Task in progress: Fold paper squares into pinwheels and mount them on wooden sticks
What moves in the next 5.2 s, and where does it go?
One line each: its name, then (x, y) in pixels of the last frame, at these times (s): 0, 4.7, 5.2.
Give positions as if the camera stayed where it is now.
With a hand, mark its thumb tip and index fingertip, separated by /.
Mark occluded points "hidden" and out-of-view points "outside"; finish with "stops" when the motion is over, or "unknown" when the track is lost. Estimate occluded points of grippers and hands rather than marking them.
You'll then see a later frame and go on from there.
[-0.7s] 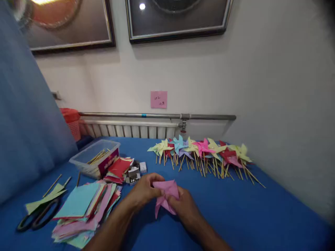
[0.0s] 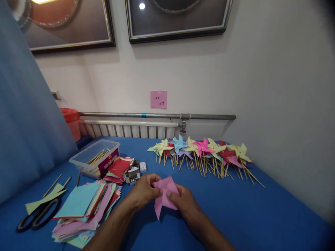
pink paper pinwheel: (166, 195) (175, 190) (174, 189)
left hand: (162, 193)/(162, 186) (165, 185)/(169, 190) (165, 185)/(168, 188)
right hand: (165, 191)/(162, 191) (168, 185)/(168, 190) (169, 181)/(168, 190)

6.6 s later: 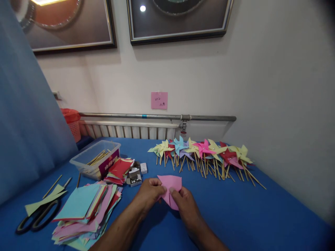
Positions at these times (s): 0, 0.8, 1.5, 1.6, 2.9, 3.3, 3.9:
pink paper pinwheel: (170, 190) (170, 188) (168, 191) (166, 193) (165, 185) (168, 184) (169, 189)
left hand: (168, 186)/(161, 191) (169, 186)/(162, 191) (164, 180)/(162, 180) (163, 191)/(164, 183) (162, 185)/(160, 179) (168, 185)/(165, 180) (170, 186)/(165, 181)
right hand: (167, 186)/(164, 189) (167, 186)/(164, 186) (167, 190)/(164, 192) (167, 194)/(162, 192) (165, 190)/(162, 182) (166, 184)/(166, 184) unknown

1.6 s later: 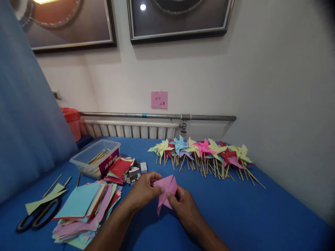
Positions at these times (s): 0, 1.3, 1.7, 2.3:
pink paper pinwheel: (166, 192) (165, 184) (168, 183) (169, 188)
left hand: (163, 190)/(164, 182) (162, 184)/(160, 178) (168, 184)/(165, 179) (170, 185)/(165, 180)
right hand: (167, 193)/(162, 191) (165, 190)/(162, 181) (166, 183)/(166, 183) unknown

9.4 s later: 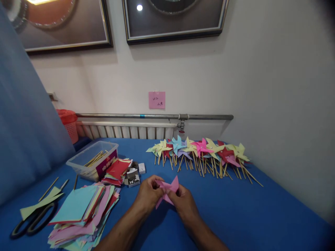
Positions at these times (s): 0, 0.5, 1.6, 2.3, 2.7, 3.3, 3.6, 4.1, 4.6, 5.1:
left hand: (169, 189)/(163, 182) (158, 176)/(154, 174) (134, 178)/(135, 179) (132, 179)/(133, 180) (130, 178)/(133, 179) (133, 178)/(135, 181) (135, 180)/(136, 182) (131, 179)/(135, 178) (131, 182)/(133, 183) (129, 179)/(133, 180)

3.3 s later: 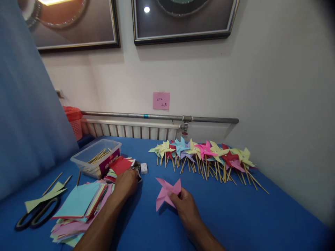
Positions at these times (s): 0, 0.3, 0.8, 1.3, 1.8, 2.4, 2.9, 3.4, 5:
pink paper pinwheel: (168, 193) (168, 193) (168, 193) (169, 192) (169, 193) (169, 192) (170, 191) hidden (176, 187)
left hand: (135, 177)/(137, 180) (137, 179)/(138, 181) (133, 178)/(137, 177) (132, 181)/(135, 183) (131, 178)/(134, 180) (133, 173)/(136, 176) (135, 167)/(137, 169) (153, 192)/(156, 197) (168, 189)/(169, 190)

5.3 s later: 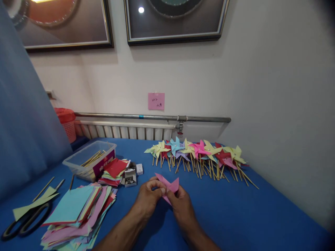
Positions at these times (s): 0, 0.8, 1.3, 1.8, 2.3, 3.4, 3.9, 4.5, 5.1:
left hand: (166, 188)/(164, 192) (166, 188)/(161, 193) (163, 187)/(162, 192) (165, 186)/(162, 179) (168, 185)/(161, 178) (167, 186)/(161, 192) (166, 186)/(159, 192) (166, 189)/(165, 189) (167, 191)/(165, 193)

